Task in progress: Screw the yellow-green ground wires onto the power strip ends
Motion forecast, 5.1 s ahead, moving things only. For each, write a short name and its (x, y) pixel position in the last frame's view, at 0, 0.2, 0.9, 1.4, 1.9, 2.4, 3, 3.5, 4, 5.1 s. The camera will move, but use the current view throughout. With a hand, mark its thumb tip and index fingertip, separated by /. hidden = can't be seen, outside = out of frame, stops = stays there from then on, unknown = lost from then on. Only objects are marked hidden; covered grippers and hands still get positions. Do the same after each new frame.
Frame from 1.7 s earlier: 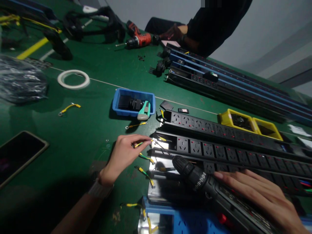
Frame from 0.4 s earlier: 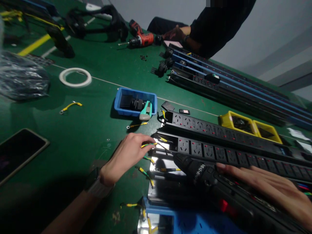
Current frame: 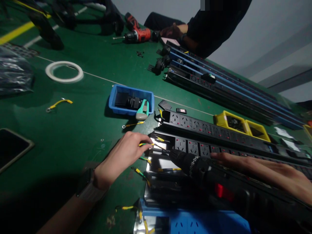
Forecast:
black cordless screwdriver: (234, 185) (233, 183) (217, 134) (204, 116) (193, 119) (205, 113) (204, 126) (202, 127) (196, 127) (199, 119)
yellow-green ground wire: (146, 144) (146, 144) (149, 144) (149, 143) (148, 143) (148, 138) (146, 141) (144, 144) (142, 141) (141, 136)
left hand: (152, 145)/(154, 144) (152, 144)/(154, 144) (150, 145)/(152, 143) (147, 144)/(149, 143) (148, 144)/(148, 143) (146, 142)/(149, 142) (145, 145)/(146, 144) (147, 148)/(146, 146) (144, 142)/(144, 143) (141, 137)/(141, 141)
right hand: (240, 178)/(219, 151) (238, 171)/(212, 146) (214, 144)/(233, 108) (214, 131)/(241, 84) (221, 121)/(217, 76) (225, 129)/(234, 83) (210, 133)/(232, 93) (226, 126)/(226, 93) (223, 129)/(223, 89) (223, 123)/(225, 87)

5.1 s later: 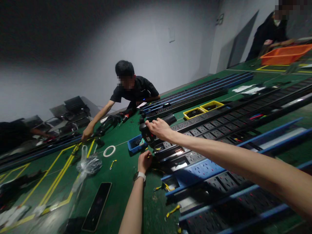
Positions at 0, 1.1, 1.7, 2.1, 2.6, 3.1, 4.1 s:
right hand: (154, 128)/(147, 122) (159, 138)/(150, 131) (153, 138)/(155, 130) (159, 140)/(157, 135) (160, 141)/(158, 136) (161, 139)/(159, 133) (160, 129)/(153, 122)

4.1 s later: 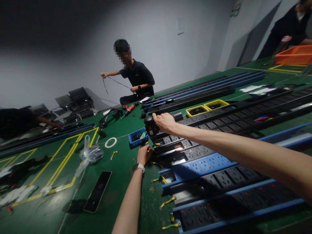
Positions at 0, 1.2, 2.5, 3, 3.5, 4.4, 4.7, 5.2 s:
black cordless screwdriver: (152, 125) (153, 125) hidden hidden (148, 130) (146, 130) (150, 129) (152, 125)
right hand: (161, 124)/(155, 117) (161, 134)/(156, 129) unknown

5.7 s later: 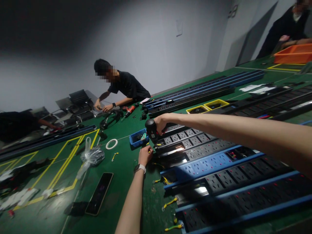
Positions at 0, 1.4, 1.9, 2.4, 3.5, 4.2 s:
right hand: (161, 134)/(160, 134) (161, 136)/(161, 135) (159, 135)/(156, 124) (156, 134)/(155, 121) (160, 124)/(145, 116) (155, 129)/(145, 116)

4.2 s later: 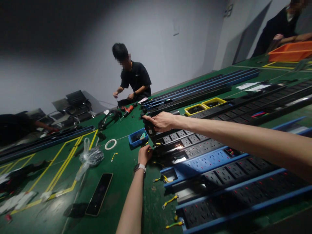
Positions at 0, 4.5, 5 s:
black cordless screwdriver: (151, 126) (162, 123) (161, 124)
right hand: (154, 128)/(143, 115) (161, 129)/(168, 127) unknown

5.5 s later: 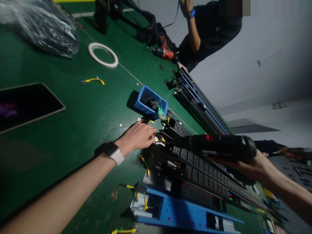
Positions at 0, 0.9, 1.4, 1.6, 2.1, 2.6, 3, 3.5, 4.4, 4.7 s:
black cordless screwdriver: (215, 146) (209, 137) (206, 126) (204, 133) (208, 133) (212, 139) (211, 137) (210, 135) (210, 137) (209, 139)
yellow-green ground wire: (155, 141) (155, 141) (154, 138) (151, 135) stops
left hand: (153, 135)/(154, 137) (152, 136)/(151, 138) (150, 136)/(150, 138) (150, 135)/(149, 137) (150, 134)/(146, 137) stops
right hand: (214, 158)/(216, 156) (203, 148)/(221, 140) (206, 141)/(219, 124) (214, 145)/(218, 130) (222, 140)/(216, 128) (224, 147)/(219, 134) (218, 146)/(219, 134) (219, 144)/(217, 132) (224, 145)/(218, 134) (227, 143)/(219, 132)

